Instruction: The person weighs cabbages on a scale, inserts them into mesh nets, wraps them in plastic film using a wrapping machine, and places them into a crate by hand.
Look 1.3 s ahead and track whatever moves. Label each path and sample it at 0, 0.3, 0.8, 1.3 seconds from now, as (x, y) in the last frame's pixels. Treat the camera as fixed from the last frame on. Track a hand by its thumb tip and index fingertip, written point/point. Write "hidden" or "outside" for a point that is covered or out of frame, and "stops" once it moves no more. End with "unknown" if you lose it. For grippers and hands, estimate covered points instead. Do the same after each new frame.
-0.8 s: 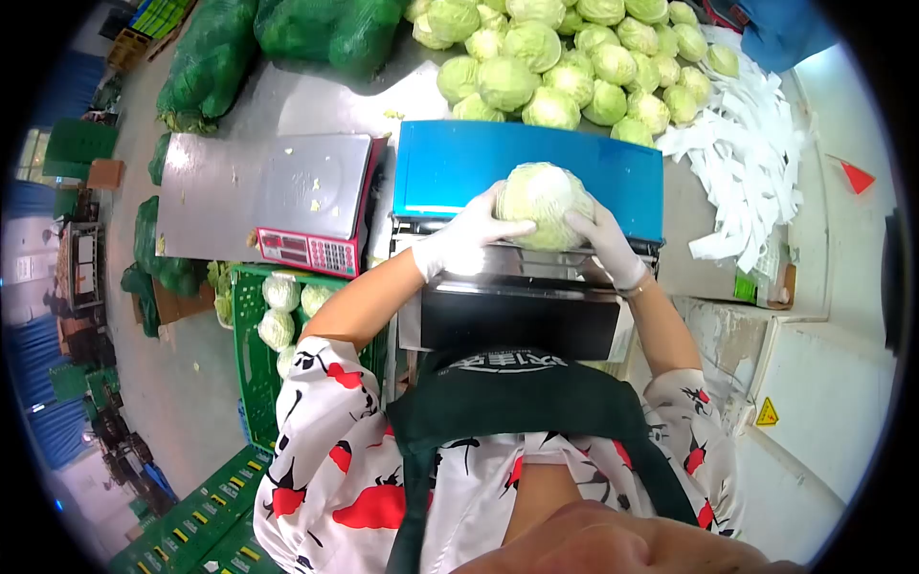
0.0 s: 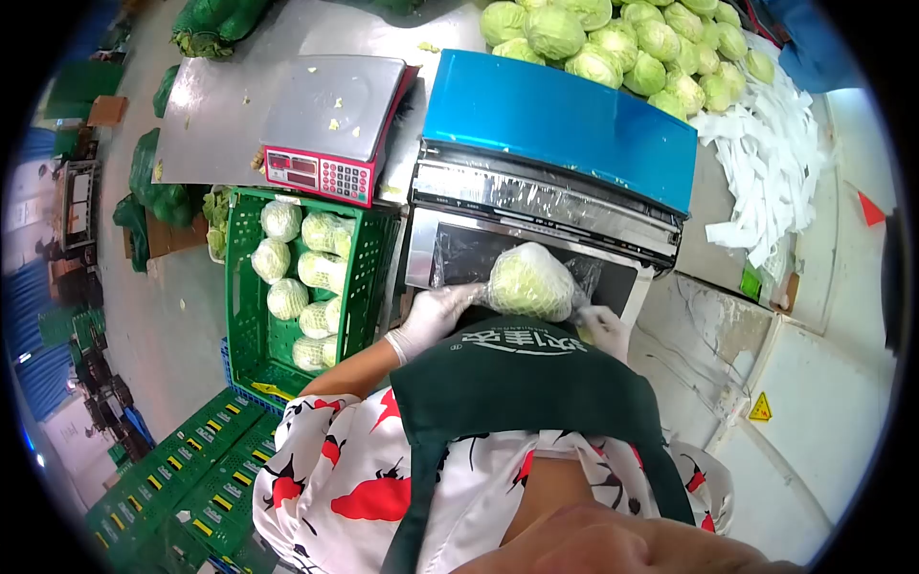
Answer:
pale green cabbage: (531, 283) (527, 305) (512, 331) (364, 327)
left hand: (473, 299)/(484, 281) (463, 287)/(474, 298) (504, 254)/(512, 235) (333, 300)/(348, 295)
right hand: (587, 313)/(581, 312) (584, 335)/(586, 328) (494, 310)/(479, 298) (460, 261)/(455, 255)

